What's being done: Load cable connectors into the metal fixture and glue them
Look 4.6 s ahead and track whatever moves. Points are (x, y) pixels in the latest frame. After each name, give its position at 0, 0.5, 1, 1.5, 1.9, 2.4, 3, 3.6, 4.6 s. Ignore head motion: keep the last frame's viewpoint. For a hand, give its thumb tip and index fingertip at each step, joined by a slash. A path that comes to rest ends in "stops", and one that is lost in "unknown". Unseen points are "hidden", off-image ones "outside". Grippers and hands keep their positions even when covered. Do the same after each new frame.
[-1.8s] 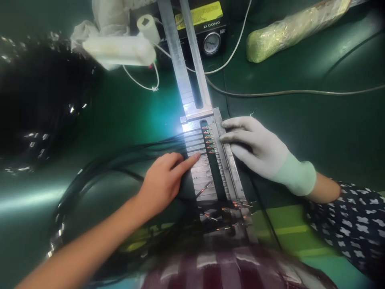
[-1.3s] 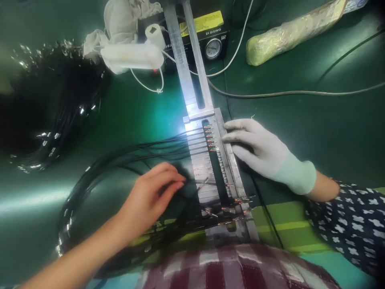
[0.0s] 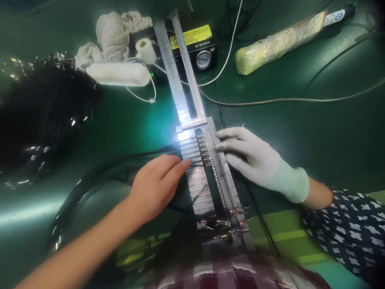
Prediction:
black cable with connector: (194, 199) (194, 199) (184, 214) (186, 179) (191, 184) (189, 174) stops
black cable with connector: hidden hidden hidden hidden hidden hidden hidden (189, 222) (191, 180)
left hand: (179, 169)/(187, 165) (177, 186)/(190, 169) (173, 216)/(182, 213) (176, 191)/(181, 184) (189, 187)/(195, 184) (179, 182)/(191, 175) (177, 183)/(191, 175) (179, 221)/(187, 219) (177, 193)/(190, 186)
right hand: (228, 155)/(215, 151) (228, 154)/(217, 151) (215, 219)/(200, 216) (234, 151)/(227, 156) (232, 153)/(223, 155) (231, 154)/(224, 158) (230, 159)/(218, 160) (232, 171)/(215, 166) (231, 164)/(217, 163)

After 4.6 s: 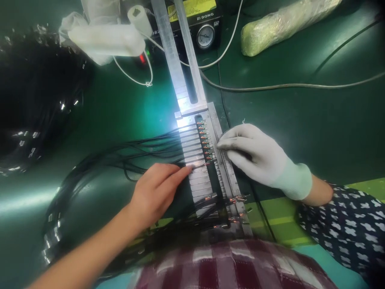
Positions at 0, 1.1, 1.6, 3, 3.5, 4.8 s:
black cable with connector: (190, 168) (188, 169) (191, 163) (186, 153) stops
black cable with connector: hidden hidden hidden hidden (161, 177) (187, 158)
left hand: (175, 180)/(189, 173) (178, 178)/(192, 168) (198, 170)/(209, 162) (118, 207)/(133, 201) (147, 186)/(151, 181) (181, 164)/(186, 161)
right hand: (232, 152)/(218, 150) (232, 146)/(220, 146) (216, 148)/(216, 141) (226, 134)/(219, 130) stops

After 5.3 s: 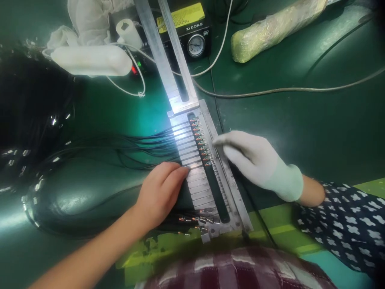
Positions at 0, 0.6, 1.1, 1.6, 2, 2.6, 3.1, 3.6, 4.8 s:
black cable with connector: (184, 170) (172, 173) stops
black cable with connector: hidden hidden (171, 207) (188, 178) (187, 173) (185, 173) (173, 182) stops
black cable with connector: hidden hidden hidden (192, 205) (192, 205) (192, 205) (189, 192) (188, 180) (186, 178)
left hand: (179, 178)/(187, 172) (171, 211)/(179, 197) (168, 210)/(169, 211) (183, 186)/(195, 178) (181, 184)/(193, 176) (174, 189)/(190, 177) (171, 201)/(190, 192) (182, 196)/(196, 181) (182, 212)/(187, 215)
right hand: (228, 152)/(215, 148) (233, 166)/(215, 163) (234, 166)/(216, 164) (233, 163)/(218, 157) (231, 162)/(218, 156) (232, 163)/(219, 163) (231, 164)/(220, 164) (232, 164)/(220, 164) (233, 171)/(215, 165)

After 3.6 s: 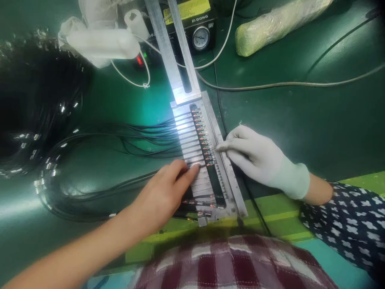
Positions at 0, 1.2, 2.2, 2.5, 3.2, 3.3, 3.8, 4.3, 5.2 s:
black cable with connector: hidden (184, 193) (192, 174) (190, 170) stops
black cable with connector: hidden (195, 198) (195, 198) (195, 198) (195, 198) (194, 197) (194, 181) (194, 175) (197, 173)
black cable with connector: hidden hidden hidden hidden (200, 207) (200, 207) (200, 207) (200, 207) (199, 185)
left hand: (181, 181)/(195, 168) (180, 195)/(185, 197) (183, 183)/(192, 176) (186, 181)/(197, 174) (187, 202)/(194, 192) (188, 205)/(193, 201) (185, 190)/(198, 180) (183, 182)/(203, 177) (187, 189)/(200, 180)
right hand: (230, 152)/(218, 152) (231, 159)/(214, 153) (233, 157)/(215, 149) (232, 156)/(214, 149) (234, 172)/(218, 168) (235, 172)/(218, 168) (235, 168)/(219, 164) (234, 166)/(219, 162) (236, 165)/(220, 161)

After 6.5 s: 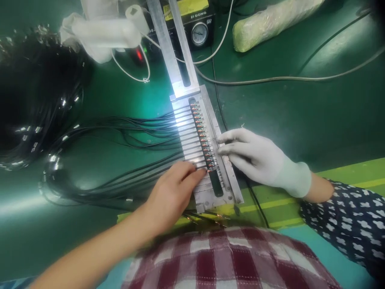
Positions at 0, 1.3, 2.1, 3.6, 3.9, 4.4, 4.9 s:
black cable with connector: (195, 169) (177, 179) stops
black cable with connector: (194, 214) (196, 218) (196, 215) (186, 221) (190, 231) (195, 192) (196, 187)
left hand: (195, 178)/(205, 173) (187, 210)/(189, 211) (189, 210)/(189, 217) (181, 218)/(187, 219) (183, 222)/(189, 230) (182, 199)/(196, 196) (179, 196)/(195, 188)
right hand: (232, 156)/(220, 155) (236, 169)/(222, 170) stops

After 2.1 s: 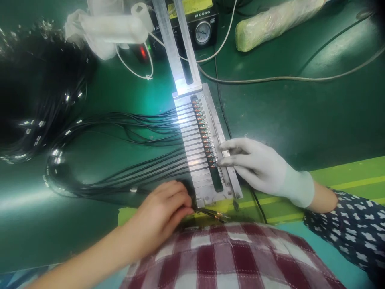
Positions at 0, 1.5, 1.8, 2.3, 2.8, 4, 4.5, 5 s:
black cable with connector: (196, 209) (186, 215) (189, 224) (196, 186) (196, 182) (185, 164) stops
black cable with connector: hidden hidden hidden (184, 214) (184, 214) hidden (188, 174) (188, 170)
left hand: (189, 204)/(189, 211) (181, 213)/(187, 214) (183, 216)/(188, 224) (183, 194)/(196, 190) (179, 191)/(196, 183) unknown
right hand: (237, 165)/(222, 166) (235, 166)/(220, 165) (235, 166)/(221, 165) (235, 165)/(220, 164) (236, 165)/(222, 165) (223, 192)/(216, 166) (226, 182)/(216, 154) (227, 177)/(218, 155)

